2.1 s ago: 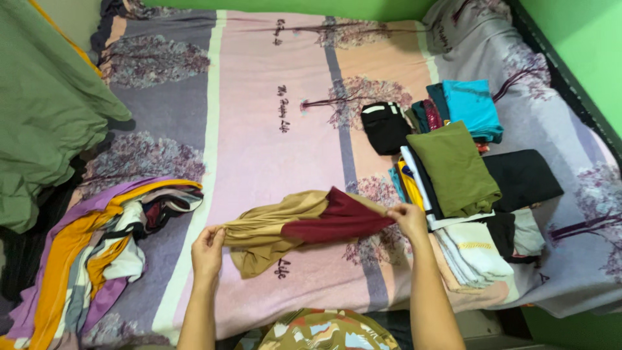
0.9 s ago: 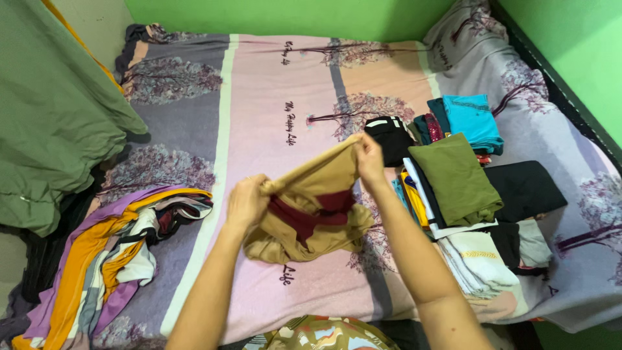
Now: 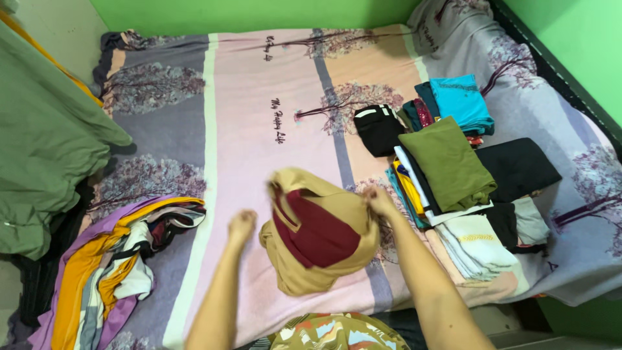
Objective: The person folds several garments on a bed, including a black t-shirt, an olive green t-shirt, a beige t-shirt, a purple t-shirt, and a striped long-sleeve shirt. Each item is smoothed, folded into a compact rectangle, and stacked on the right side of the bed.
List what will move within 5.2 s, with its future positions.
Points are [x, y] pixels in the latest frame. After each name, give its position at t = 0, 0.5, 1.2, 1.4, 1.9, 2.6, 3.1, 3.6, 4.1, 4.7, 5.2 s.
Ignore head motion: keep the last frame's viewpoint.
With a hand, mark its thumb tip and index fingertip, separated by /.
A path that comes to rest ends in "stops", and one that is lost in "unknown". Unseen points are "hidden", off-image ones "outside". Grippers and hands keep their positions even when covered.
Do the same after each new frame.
beige and maroon t-shirt: [316, 231] [318, 229] [319, 218] [325, 218] [305, 194] [309, 209] [289, 214] [288, 173] [298, 207] [296, 207] [290, 181]
left hand: [256, 212]/[254, 212] [293, 235]/[282, 241] [302, 215]/[298, 210] [294, 230]/[283, 223] [223, 179]/[224, 185] [195, 203]/[190, 200] [191, 194]/[195, 201] [173, 143]/[167, 126] [204, 249]/[219, 245] [200, 228]/[203, 213] [138, 180]/[141, 170]
right hand: [362, 197]/[361, 191] [367, 222]/[367, 223] [391, 204]/[387, 206] [392, 200]/[386, 201] [408, 153]/[408, 155] [391, 142]/[393, 147] [378, 160]/[375, 149] [395, 123]/[394, 111] [394, 221]/[390, 210] [393, 192]/[388, 179] [423, 147]/[425, 143]

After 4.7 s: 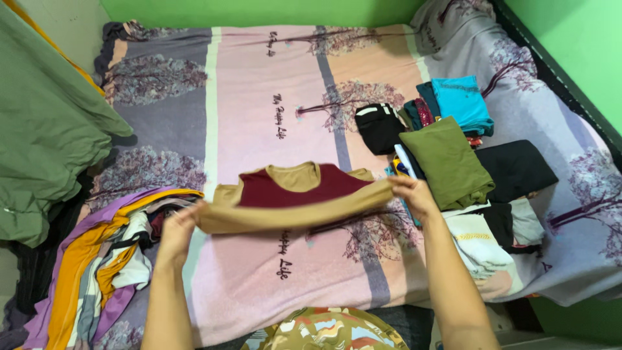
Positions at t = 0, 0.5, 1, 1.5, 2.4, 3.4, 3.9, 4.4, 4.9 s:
beige and maroon t-shirt: [296, 202] [290, 175] [327, 225] [347, 193] [312, 228] [307, 208] [432, 127] [452, 157] [453, 160]
left hand: [201, 220]/[204, 205] [140, 170]/[143, 160] [320, 186]/[327, 184] [283, 203]/[286, 201] [274, 277]/[278, 275] [284, 220]/[269, 196] [351, 193]/[350, 179] [409, 194]/[413, 185] [425, 197]/[429, 189]
right hand: [394, 190]/[390, 177] [426, 145]/[429, 141] [338, 199]/[335, 188] [384, 149]/[386, 145] [365, 259]/[364, 255] [330, 197]/[330, 192] [446, 125]/[458, 114] [485, 176]/[507, 177] [436, 170]/[462, 151]

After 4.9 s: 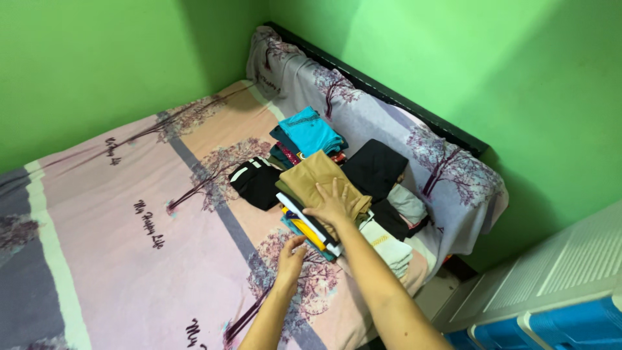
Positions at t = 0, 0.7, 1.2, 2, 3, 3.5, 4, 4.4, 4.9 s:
purple and white t-shirt: outside outside outside outside outside [194, 291] [196, 319] [218, 296] [219, 295]
left hand: [305, 249]/[306, 239] outside outside outside outside outside/[172, 342] outside outside outside
right hand: [305, 216]/[320, 186] outside/[130, 344] outside outside outside [143, 278]/[140, 286] [193, 254]/[194, 241] outside outside

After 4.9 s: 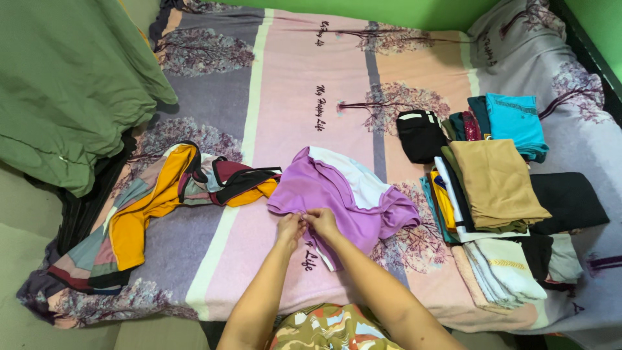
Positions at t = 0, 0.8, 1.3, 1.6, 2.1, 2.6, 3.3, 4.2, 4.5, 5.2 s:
purple and white t-shirt: [338, 199] [315, 218] [328, 221] [344, 219] [344, 232] [374, 227] [341, 215] [343, 226] [344, 229] [334, 224]
left hand: [300, 210]/[303, 212] [208, 212]/[209, 210] [317, 231]/[309, 195] [320, 200]/[319, 186] [309, 168]/[325, 174] [306, 199]/[304, 196] [320, 253]/[324, 252] [307, 229]/[299, 228] [317, 232]/[313, 226] [308, 218]/[300, 217]
right hand: [304, 215]/[304, 213] [401, 167]/[401, 163] [323, 214]/[320, 204] [345, 175]/[337, 177] [319, 238]/[323, 212] [386, 163]/[370, 160] [388, 203]/[383, 209] [354, 235]/[346, 240] [376, 228]/[355, 210] [334, 247]/[332, 231]

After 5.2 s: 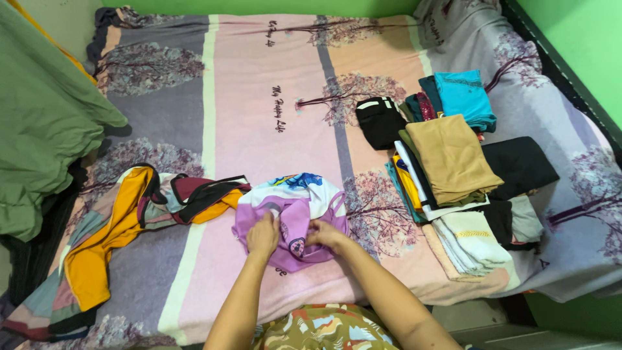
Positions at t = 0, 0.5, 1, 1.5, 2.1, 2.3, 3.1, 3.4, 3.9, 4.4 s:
purple and white t-shirt: [294, 220] [307, 222] [307, 202] [309, 232] [281, 209] [283, 207] [292, 193] [292, 225] [297, 221] [290, 218]
left hand: [278, 218]/[270, 219] [286, 209]/[283, 210] [225, 201]/[206, 164] [213, 246]/[213, 241] [225, 224]/[229, 215] [233, 219]/[237, 217] [182, 176]/[186, 174] [215, 223]/[213, 223] [232, 204]/[233, 204] [194, 216]/[179, 214]
right hand: [308, 243]/[305, 228] [364, 189]/[364, 177] [402, 178]/[406, 157] [416, 211]/[409, 203] [334, 202]/[345, 183] [332, 197]/[339, 191] [406, 133]/[402, 135] [366, 183]/[365, 181] [370, 193]/[368, 196] [388, 166]/[385, 165]

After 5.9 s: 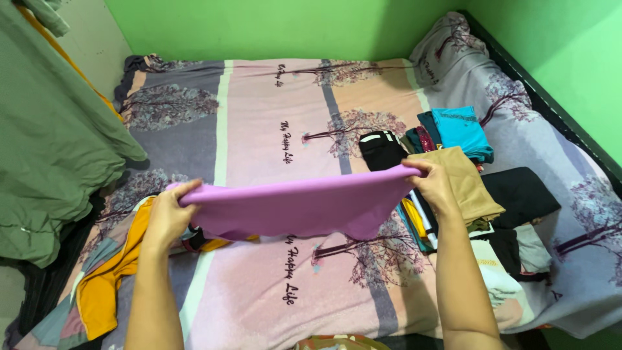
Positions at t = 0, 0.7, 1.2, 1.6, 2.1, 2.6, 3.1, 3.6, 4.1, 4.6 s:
purple and white t-shirt: [299, 206] [326, 245] [311, 218] [315, 197] [317, 234] [305, 231] [354, 207] [480, 157] [479, 167] [479, 167]
left hand: [198, 206]/[200, 184] [321, 219]/[328, 219] [278, 197]/[276, 190] [277, 236]/[281, 230] [282, 242]/[270, 229] [282, 254]/[271, 233] [316, 242]/[309, 220] [405, 222]/[407, 207] [426, 224]/[429, 211] [416, 223]/[421, 210]
right hand: [407, 179]/[404, 163] [335, 219]/[334, 209] [357, 178]/[357, 174] [367, 218]/[373, 204] [352, 213]/[355, 204] [330, 223]/[355, 209] [376, 197]/[381, 186] [489, 179]/[503, 176] [452, 174]/[475, 158] [449, 186]/[469, 175]

